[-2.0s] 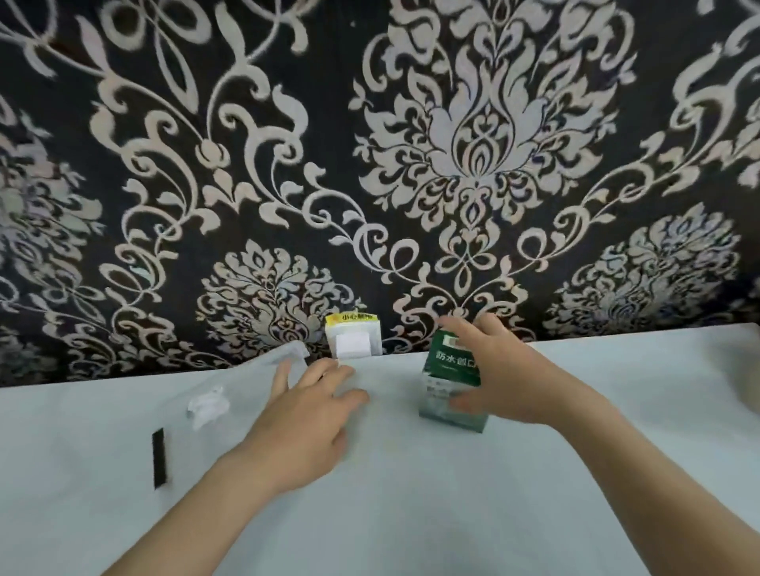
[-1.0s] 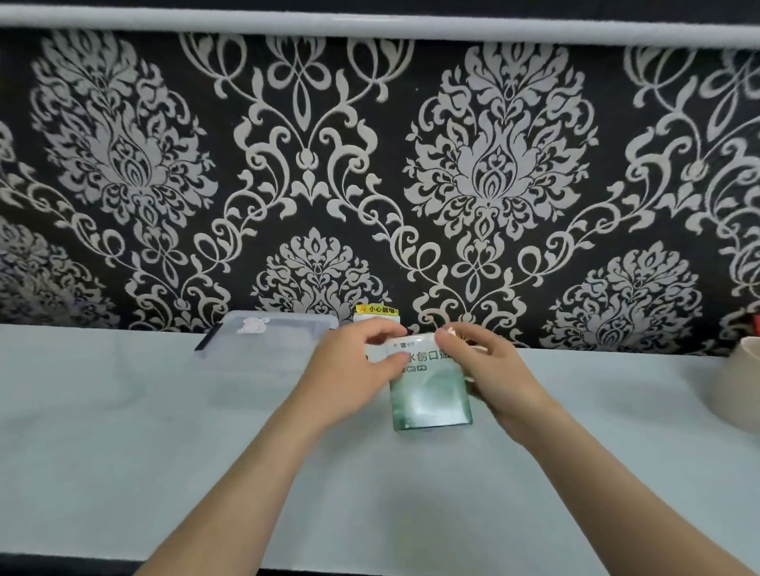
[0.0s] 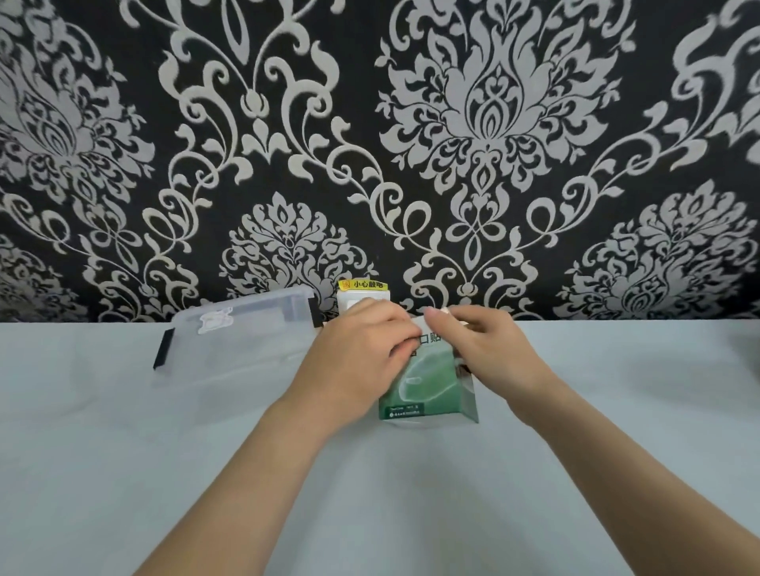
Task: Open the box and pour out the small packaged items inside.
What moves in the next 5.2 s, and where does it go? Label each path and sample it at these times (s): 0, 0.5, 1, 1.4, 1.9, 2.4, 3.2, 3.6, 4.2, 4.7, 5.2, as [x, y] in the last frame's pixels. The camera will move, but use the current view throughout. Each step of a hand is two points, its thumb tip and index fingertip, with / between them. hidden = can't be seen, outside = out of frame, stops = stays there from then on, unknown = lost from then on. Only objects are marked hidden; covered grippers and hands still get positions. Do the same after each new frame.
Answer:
green and white bandage carton: [430, 380] [426, 386] [427, 376] [424, 379] [434, 383] [433, 371] [438, 375] [440, 370] [479, 331] [450, 341] [474, 323]
heap of white and green bandage packets: hidden hidden hidden hidden hidden [433, 337] [444, 343] [432, 336] [393, 396] [441, 415] [441, 415]
left hand: [419, 336]/[418, 337] [390, 318]/[390, 323] [439, 378]/[426, 308] [377, 298]/[374, 291] [457, 333]/[403, 320] [385, 324]/[399, 288] [430, 344]/[434, 335] [405, 348]/[410, 339] [361, 348]/[385, 334] [420, 352]/[423, 344] [384, 298]/[392, 301]
right hand: [424, 308]/[451, 348] [420, 326]/[418, 321] [439, 392]/[426, 309] [434, 397]/[426, 296] [458, 327]/[446, 288] [473, 313]/[467, 279] [426, 407]/[436, 320] [432, 394]/[431, 294] [481, 354]/[484, 275] [444, 367]/[436, 296] [473, 352]/[467, 278]

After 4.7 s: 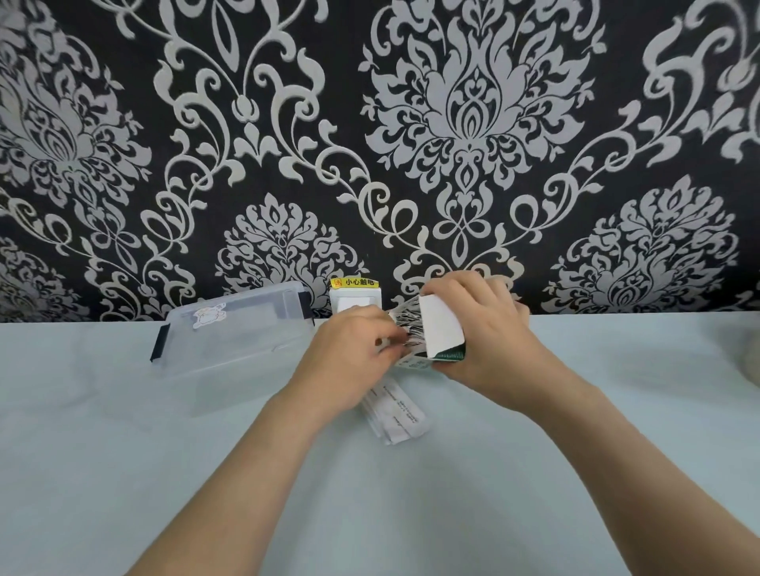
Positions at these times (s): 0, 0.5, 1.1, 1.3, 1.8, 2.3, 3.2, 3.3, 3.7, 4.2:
green and white bandage carton: [432, 333] [457, 315] [470, 304] [443, 319] [459, 307] [468, 318] [479, 314] [478, 325] [420, 329] [410, 345]
heap of white and green bandage packets: [394, 413] [394, 413] [394, 413] [394, 413] [394, 413] [414, 394] [465, 423] [465, 427] [405, 448] [405, 448]
left hand: [405, 343]/[408, 337] [367, 290]/[375, 294] [410, 312]/[421, 290] [416, 325]/[433, 302] [363, 280]/[370, 282] [359, 353]/[354, 339] [512, 472]/[488, 390] [484, 473]/[469, 393] [402, 351]/[388, 310] [396, 409]/[376, 335]
right hand: [427, 358]/[418, 289] [455, 343]/[449, 272] [463, 328]/[462, 262] [421, 349]/[425, 277] [441, 340]/[451, 270] [473, 344]/[474, 273] [483, 341]/[483, 279] [477, 353]/[477, 289] [461, 364]/[411, 312] [450, 383]/[406, 325]

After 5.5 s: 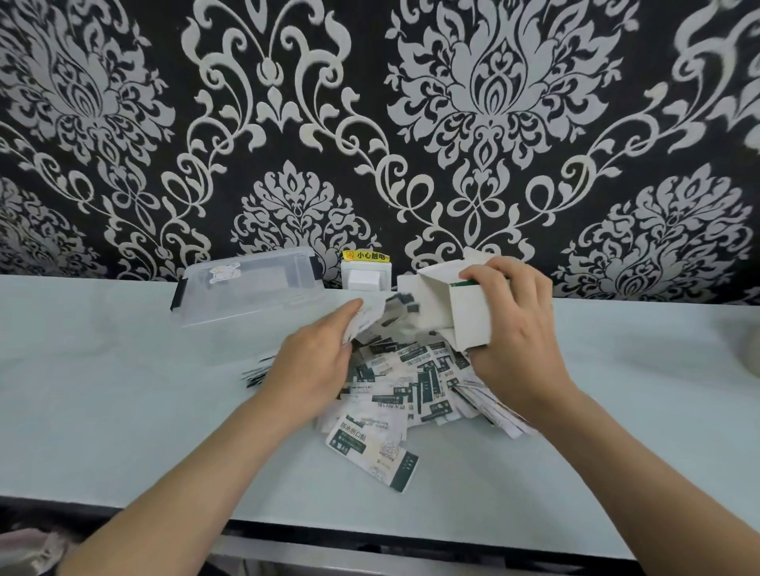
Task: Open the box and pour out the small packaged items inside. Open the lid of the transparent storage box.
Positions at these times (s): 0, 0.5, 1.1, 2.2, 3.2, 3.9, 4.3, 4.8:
green and white bandage carton: [461, 304] [485, 293] [534, 273] [426, 290] [415, 283] stops
clear storage box with black latches: [247, 293] [247, 293] [247, 293] [247, 293] [244, 304] [215, 299] stops
clear lid with white sticker: [247, 272] [247, 272] [247, 272] [247, 272] [247, 272] [215, 276] [204, 262] [191, 263]
left hand: [348, 332]/[362, 287] [467, 359]/[454, 289] [477, 315]/[469, 234] [353, 286]/[367, 275] [158, 302]/[161, 286] [156, 286]/[159, 298] [153, 271]/[129, 254] [119, 254]/[135, 276]
right hand: [469, 336]/[465, 273] [494, 324]/[491, 262] [495, 311]/[552, 248] [429, 306]/[463, 236] [328, 275]/[323, 295] [269, 250]/[268, 271] [265, 248]/[276, 265] [287, 267]/[285, 276]

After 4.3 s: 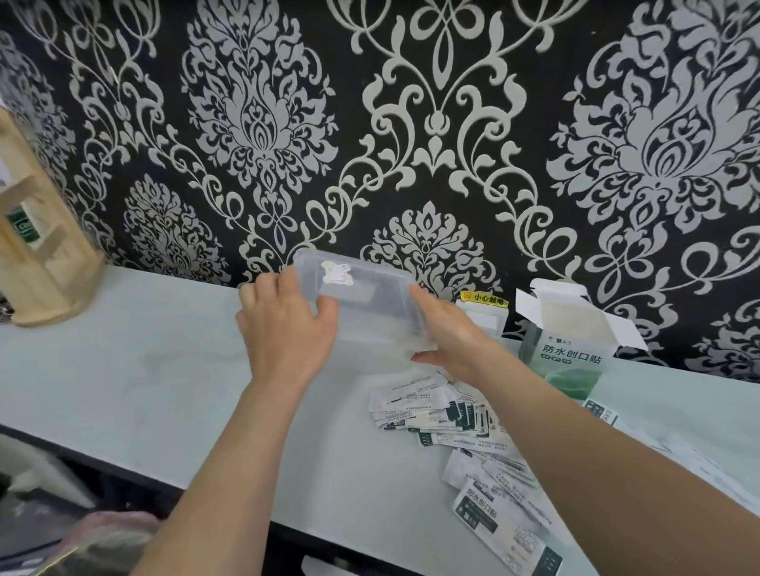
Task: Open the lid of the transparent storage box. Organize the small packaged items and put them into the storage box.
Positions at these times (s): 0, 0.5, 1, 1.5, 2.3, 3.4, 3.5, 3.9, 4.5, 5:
clear storage box with black latches: [366, 318] [363, 323] [394, 284] [394, 315] [407, 324] stops
clear lid with white sticker: [359, 291] [354, 292] [229, 266] [271, 372] [273, 380] stops
small stack of bandage packets: hidden hidden hidden hidden [449, 391] [482, 362] [481, 363] [470, 365] [483, 368] [530, 391]
left hand: [317, 294]/[294, 275] [294, 276]/[305, 298] [210, 297]/[211, 264] [252, 382]/[271, 387] [429, 404]/[422, 399] [474, 365]/[481, 351] [475, 367]/[482, 353] [460, 361]/[468, 353] [486, 363]/[502, 361] [575, 458]/[554, 316]
right hand: [410, 284]/[407, 299] [424, 304]/[416, 311] [447, 297]/[446, 301] [454, 301]/[448, 301] [484, 406]/[458, 401] [507, 362]/[507, 367] [510, 358]/[514, 356] [528, 361]/[520, 363] [523, 363]/[501, 350] [513, 366]/[490, 365]

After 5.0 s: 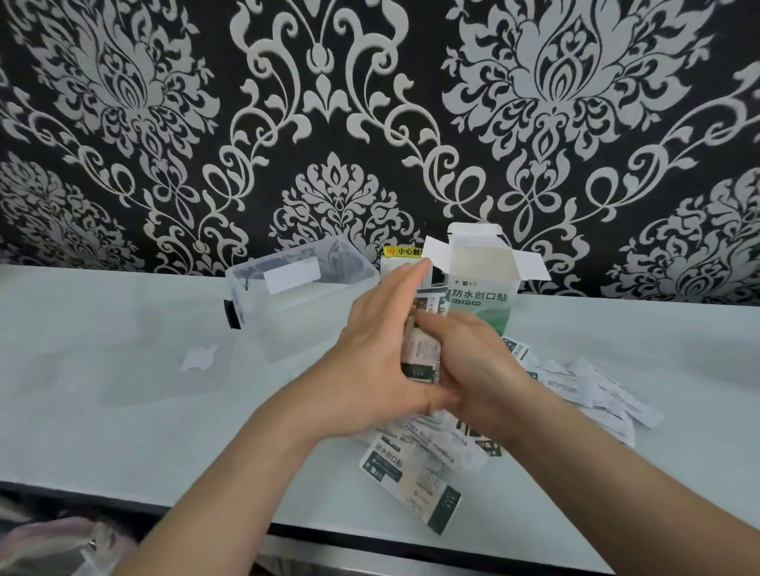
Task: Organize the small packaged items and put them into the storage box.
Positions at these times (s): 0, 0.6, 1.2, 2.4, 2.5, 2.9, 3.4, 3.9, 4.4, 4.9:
small stack of bandage packets: [424, 336] [424, 319] [429, 311] [415, 336] [416, 336] [413, 345] [399, 330] [386, 322] [430, 312] [413, 336]
left hand: [463, 396]/[438, 256] [351, 386]/[352, 359] [344, 323]/[343, 332] [433, 323]/[407, 283] [439, 332]/[399, 260] [414, 346]/[404, 297] [377, 296]/[375, 297] [334, 282]/[341, 287] [407, 341]/[426, 341] [379, 280]/[395, 261]
right hand: [410, 314]/[389, 316] [409, 328]/[398, 342] [394, 313]/[394, 329] [423, 297]/[383, 312] [419, 297]/[386, 310] [391, 316]/[379, 326] [386, 328]/[374, 323] [386, 322]/[371, 337] [412, 301]/[402, 327] [396, 336]/[364, 329]

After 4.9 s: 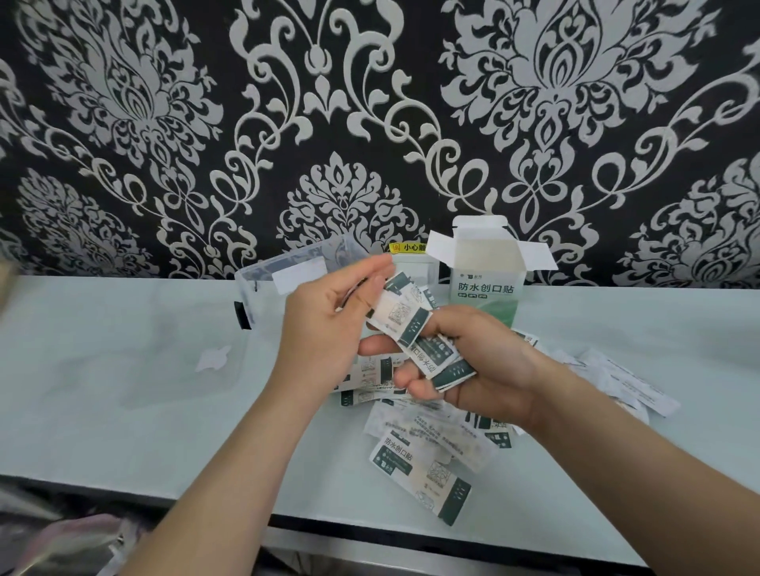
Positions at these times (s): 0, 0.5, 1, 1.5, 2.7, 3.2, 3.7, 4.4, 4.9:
small stack of bandage packets: [418, 330] [430, 331] [430, 337] [439, 326] [408, 370] [423, 320] [424, 329] [279, 286] [281, 316]
left hand: [382, 276]/[397, 257] [407, 285]/[413, 248] [462, 389]/[443, 290] [463, 367]/[452, 289] [402, 293]/[387, 336] [469, 377]/[440, 242] [461, 378]/[455, 276] [244, 290]/[240, 290] [247, 293]/[245, 297]
right hand: [401, 330]/[370, 325] [402, 319]/[389, 325] [415, 357]/[407, 352] [437, 355]/[402, 323] [383, 351]/[396, 367] [412, 316]/[387, 311] [415, 331]/[386, 324] [278, 301]/[291, 290] [289, 309]/[286, 310]

